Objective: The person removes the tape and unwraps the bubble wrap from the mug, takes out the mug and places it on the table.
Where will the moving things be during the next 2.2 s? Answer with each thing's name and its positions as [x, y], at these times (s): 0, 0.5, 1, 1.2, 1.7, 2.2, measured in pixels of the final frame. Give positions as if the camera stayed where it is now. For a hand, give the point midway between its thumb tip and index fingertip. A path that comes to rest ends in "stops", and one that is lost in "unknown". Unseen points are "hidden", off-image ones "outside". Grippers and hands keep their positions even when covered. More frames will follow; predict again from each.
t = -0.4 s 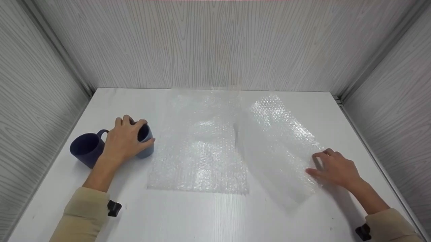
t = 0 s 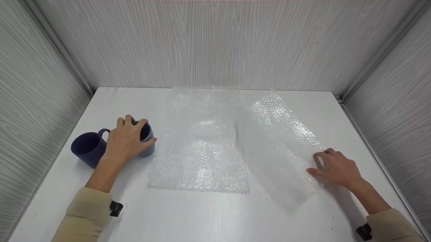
clear bubble wrap sheet: [281, 149] [281, 148] [281, 143] [282, 141] [284, 136] [284, 132]
right hand: [307, 160] [306, 160] [306, 159] [306, 159] [304, 156] [303, 151]

